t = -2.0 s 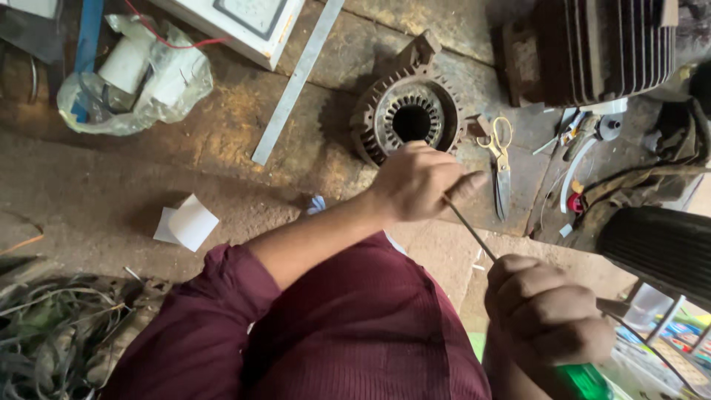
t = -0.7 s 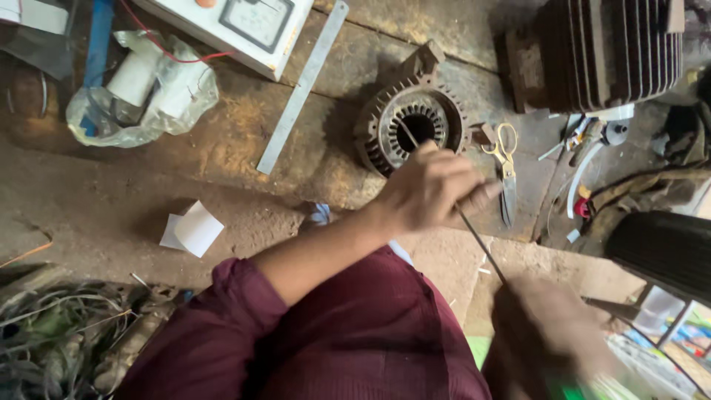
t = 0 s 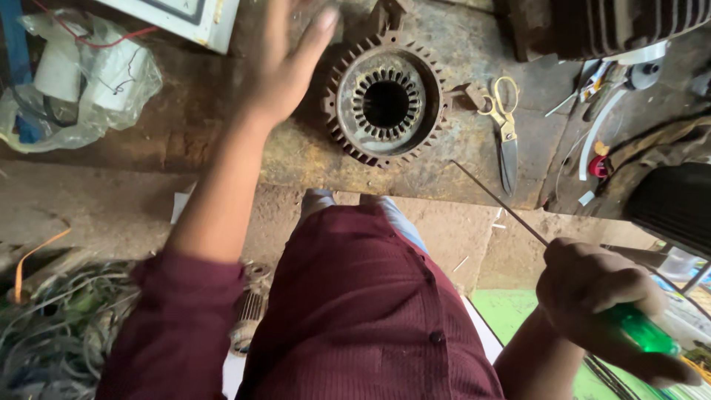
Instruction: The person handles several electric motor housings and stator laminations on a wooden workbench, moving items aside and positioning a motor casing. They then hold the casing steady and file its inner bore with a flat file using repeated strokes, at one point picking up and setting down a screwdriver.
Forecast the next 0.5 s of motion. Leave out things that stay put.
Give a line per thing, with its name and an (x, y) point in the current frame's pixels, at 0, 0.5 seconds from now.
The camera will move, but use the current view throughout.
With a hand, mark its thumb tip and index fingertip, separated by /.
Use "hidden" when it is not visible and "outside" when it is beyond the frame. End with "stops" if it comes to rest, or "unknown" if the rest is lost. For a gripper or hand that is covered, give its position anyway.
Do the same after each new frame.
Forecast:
green-handled screwdriver: (561, 256) (554, 268)
right hand: (704, 394)/(598, 310) (670, 387)/(586, 316)

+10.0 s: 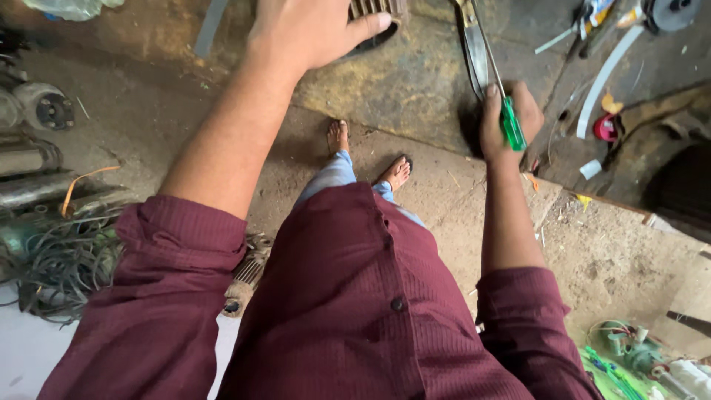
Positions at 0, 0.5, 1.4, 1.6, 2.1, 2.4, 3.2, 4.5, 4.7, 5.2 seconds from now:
green-handled screwdriver: (500, 87) (491, 93) (487, 101) (484, 102) (498, 103) (509, 107) (494, 94) (468, 84) stops
blue hacksaw blade: hidden hidden hidden hidden outside outside outside (173, 127) (244, 143) (185, 94)
right hand: (494, 87)/(498, 92) (477, 101)/(489, 100) (470, 107)/(483, 104) (471, 107)/(486, 98) (488, 133)/(514, 111) (498, 138)/(524, 114) (486, 136)/(508, 108) (307, 186)/(306, 172) (228, 189)/(224, 174) (193, 149)/(203, 148)

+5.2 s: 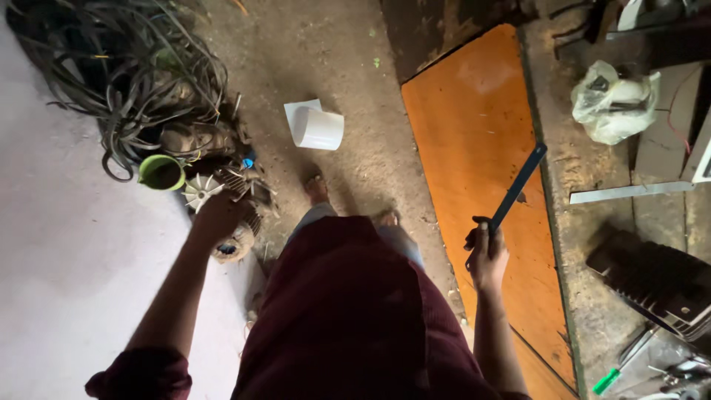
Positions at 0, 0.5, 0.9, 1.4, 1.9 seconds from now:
blue hacksaw blade: (514, 191) (485, 73) outside outside outside
left hand: (252, 207)/(248, 197) (283, 166)/(279, 160) (267, 92)/(257, 88) outside outside
right hand: (482, 224)/(474, 220) (481, 108)/(485, 96) outside outside outside

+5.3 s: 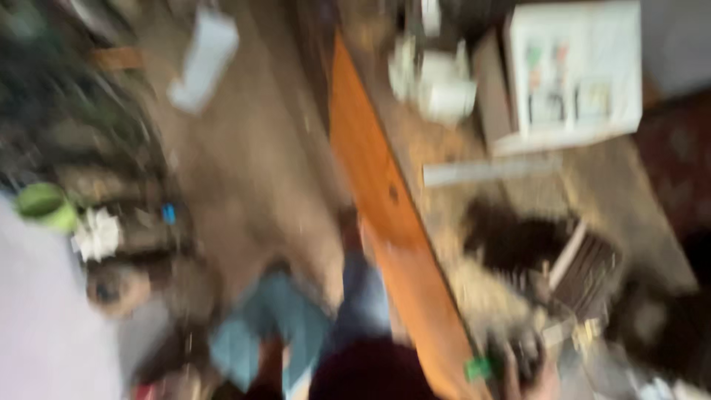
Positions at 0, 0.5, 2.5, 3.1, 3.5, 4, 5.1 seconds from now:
green-handled screwdriver: (494, 361) (494, 361) (494, 361) (494, 361) (507, 317) outside outside
small finned motor housing: (567, 267) (567, 267) (567, 267) (567, 267) (567, 267) (567, 267) (549, 273)
blue hacksaw blade: hidden (555, 347) (634, 390) (519, 388) outside outside (508, 350)
blue plastic stool: (270, 331) (280, 324) (366, 305) (366, 305) (366, 305) hidden hidden
left hand: (294, 318)/(280, 320) (309, 336)/(290, 326) (303, 265)/(300, 258) (406, 267)/(419, 264) (490, 356)/(510, 360) outside (559, 271)/(553, 252)

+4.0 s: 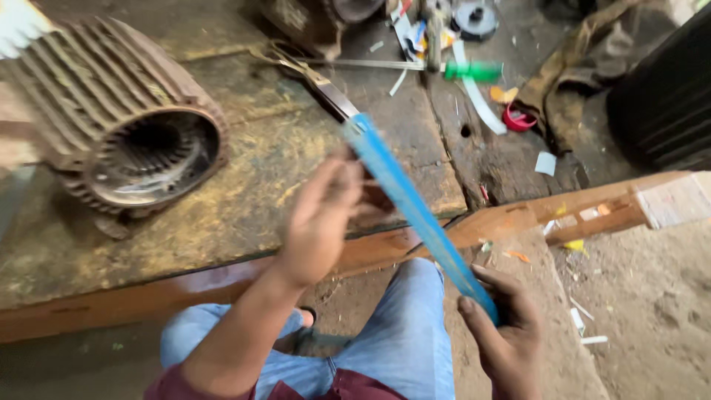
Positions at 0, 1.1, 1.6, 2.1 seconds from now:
small finned motor housing: (122, 117) (130, 121) (139, 152) hidden
blue hacksaw blade: (419, 217) (261, 199) (201, 248) (162, 214)
left hand: (352, 173)/(372, 145) outside/(9, 112) outside/(21, 140) unknown
right hand: (462, 303)/(478, 272) (339, 272)/(332, 236) (267, 305)/(234, 274) (224, 275)/(193, 239)

